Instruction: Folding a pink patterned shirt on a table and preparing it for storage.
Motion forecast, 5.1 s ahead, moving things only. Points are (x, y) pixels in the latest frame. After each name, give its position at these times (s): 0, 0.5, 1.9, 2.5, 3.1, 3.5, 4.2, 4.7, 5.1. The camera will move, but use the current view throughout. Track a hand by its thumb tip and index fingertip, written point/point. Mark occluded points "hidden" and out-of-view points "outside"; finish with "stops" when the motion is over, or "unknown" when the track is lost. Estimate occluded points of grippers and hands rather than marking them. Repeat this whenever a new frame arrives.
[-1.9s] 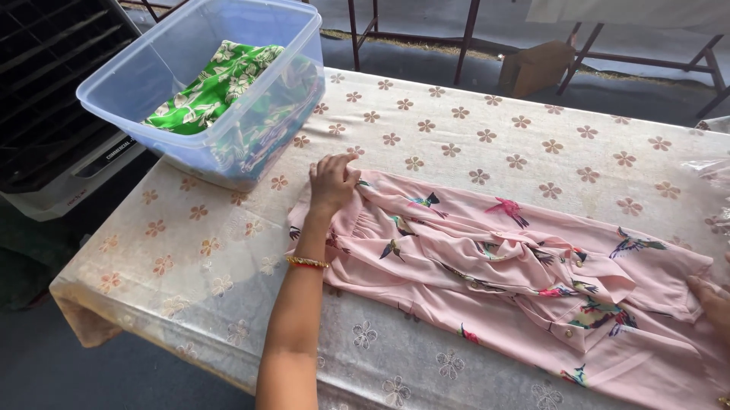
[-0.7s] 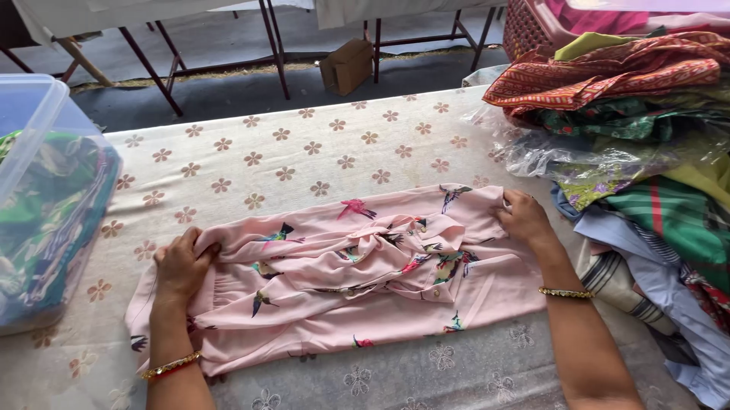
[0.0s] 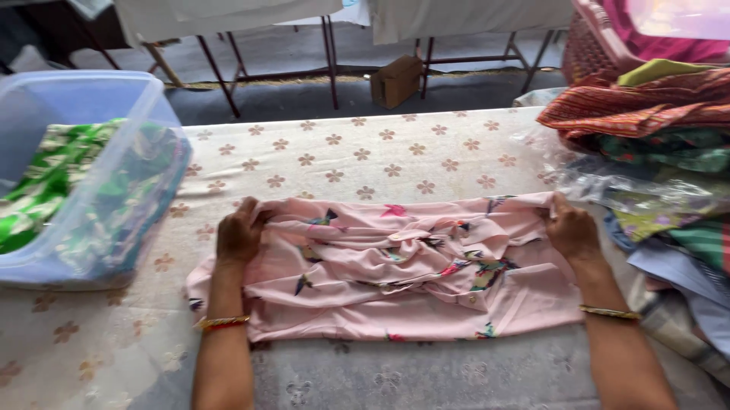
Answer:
pink bird-print shirt: (394, 269) (401, 231) (383, 229) (385, 227) (387, 227) (386, 233) (385, 236) (382, 234) (378, 232)
left hand: (270, 209)/(262, 209) (287, 184)/(275, 180) (388, 228)/(386, 195) (386, 227)/(384, 195) (385, 227)/(382, 194) (492, 219)/(500, 199) (539, 227)/(541, 206) (528, 185)/(523, 187) (529, 187)/(524, 187)
right hand: (546, 207)/(555, 203) (543, 183)/(554, 178) (537, 197)/(529, 195) (531, 220)/(537, 214) (535, 213)/(545, 187) (545, 209)/(558, 186) (557, 205)/(560, 182) (561, 198)/(557, 187) (538, 201)/(557, 170)

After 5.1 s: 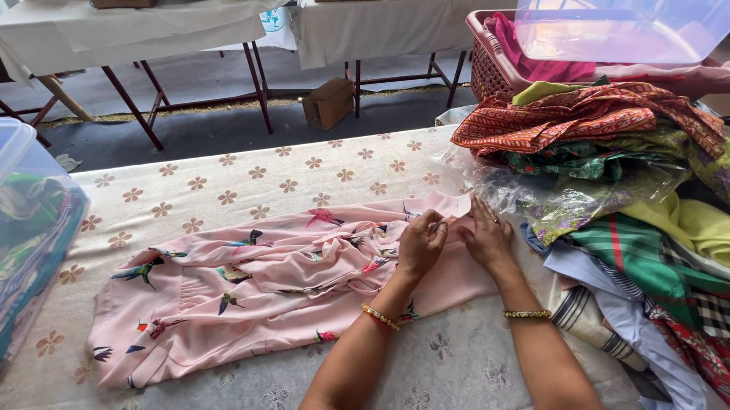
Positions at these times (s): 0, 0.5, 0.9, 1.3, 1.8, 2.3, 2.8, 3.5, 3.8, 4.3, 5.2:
pink bird-print shirt: (301, 282) (299, 285) (299, 288) (290, 290) (286, 288) (297, 279) (298, 280) (299, 287) (292, 286) (295, 285) (275, 295)
left hand: (444, 222)/(439, 221) (465, 253)/(459, 249) (446, 227)/(444, 213) (408, 210)/(421, 203) (399, 212)/(402, 200) (415, 248)/(420, 236) (396, 281)/(404, 280) (404, 237)/(409, 230) (410, 215)/(404, 203) (432, 237)/(436, 228) (369, 254)/(357, 223)
right hand: (457, 229)/(470, 198) (481, 218)/(482, 208) (455, 239)/(477, 220) (431, 227)/(427, 207) (423, 241)/(421, 214) (448, 229)/(437, 222) (449, 238)/(437, 229) (435, 241)/(432, 233) (421, 259)/(419, 252) (447, 230)/(446, 224) (389, 224)/(366, 220)

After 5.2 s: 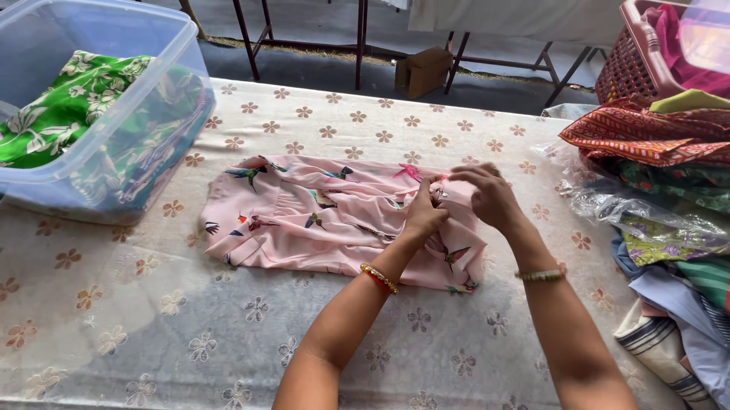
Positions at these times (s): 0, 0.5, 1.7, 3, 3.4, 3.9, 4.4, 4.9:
pink bird-print shirt: (348, 222) (341, 214) (294, 227) (308, 193) (411, 180) (418, 237) (416, 241) (418, 236)
left hand: (445, 213)/(441, 180) (441, 215)/(446, 204) (273, 244)/(282, 226) (226, 171)/(223, 155) (332, 115)/(337, 102) (359, 274)/(376, 278) (363, 182)/(367, 173) (371, 166)/(354, 135)
right hand: (477, 187)/(455, 177) (444, 190)/(437, 186) (288, 156)/(278, 154) (383, 132)/(386, 114) (486, 128)/(492, 120) (492, 298)/(481, 292) (475, 204)/(475, 196) (461, 174)/(472, 159)

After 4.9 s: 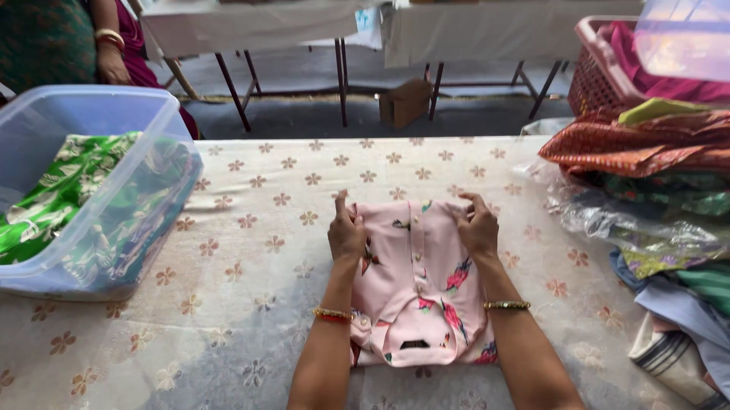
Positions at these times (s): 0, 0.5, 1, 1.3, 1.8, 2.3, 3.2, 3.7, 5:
left hand: (361, 220)/(341, 192) (358, 261)/(345, 233) (353, 287)/(350, 256) (348, 317)/(367, 303) (358, 380)/(371, 342) (318, 393)/(323, 327) (370, 399)/(382, 348) (364, 355)/(369, 337) (372, 325)/(368, 312)
right hand: (450, 215)/(459, 198) (456, 262)/(471, 226) (475, 287)/(484, 252) (489, 325)/(475, 296) (491, 387)/(465, 340) (510, 364)/(470, 331) (504, 385)/(473, 339) (481, 381)/(470, 347) (470, 329)/(467, 305)

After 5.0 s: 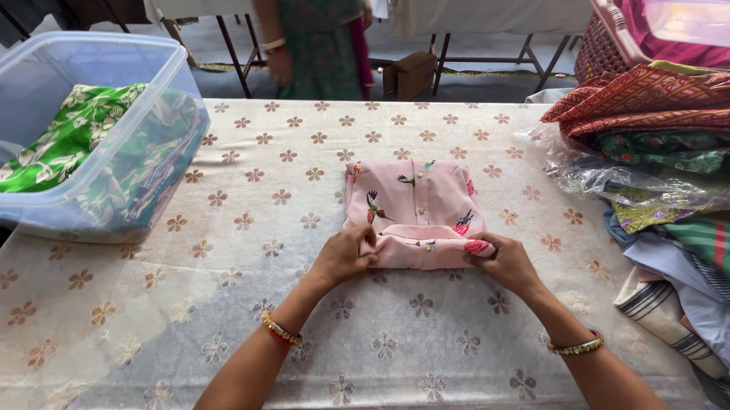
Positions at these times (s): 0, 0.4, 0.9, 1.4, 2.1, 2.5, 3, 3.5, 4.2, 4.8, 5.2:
pink bird-print shirt: (415, 216) (414, 204) (430, 185) (418, 259) (405, 267) stops
left hand: (377, 255)/(373, 243) (365, 228)/(374, 210) (341, 141)/(341, 138) (355, 187)/(355, 184) (392, 222)/(396, 218) (399, 221)/(396, 215) (400, 218)/(396, 218) (400, 218)/(399, 216) (397, 216)/(397, 215) (395, 217)/(393, 217) (395, 214)/(393, 209)
right hand: (467, 261)/(466, 241) (478, 218)/(480, 205) (514, 133)/(519, 115) (439, 177)/(438, 173) (404, 228)/(406, 214) (411, 222)/(410, 213) (409, 218)/(406, 208) (409, 219)/(407, 210) (401, 222)/(404, 212) stops

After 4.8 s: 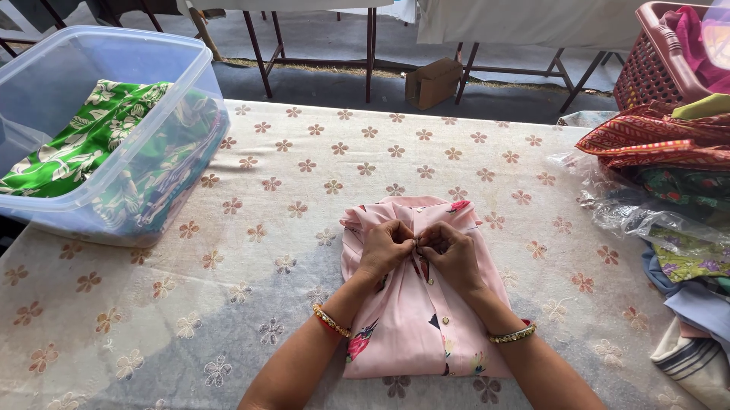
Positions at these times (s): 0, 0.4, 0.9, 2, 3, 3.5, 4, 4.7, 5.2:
left hand: (414, 241)/(411, 240) (414, 237)/(413, 231) (417, 242)/(417, 236) (413, 241)/(416, 237) (414, 238)/(411, 232) (412, 238)/(410, 233) (411, 237)/(408, 236) (399, 237)/(401, 225) (361, 249)/(365, 231)
right hand: (421, 248)/(423, 239) (419, 249)/(420, 237) (422, 244)/(423, 236) (428, 241)/(426, 233) (418, 248)/(420, 240) (419, 247)/(419, 240) (417, 249)/(422, 247) (439, 231)/(437, 224) (452, 225)/(457, 197)

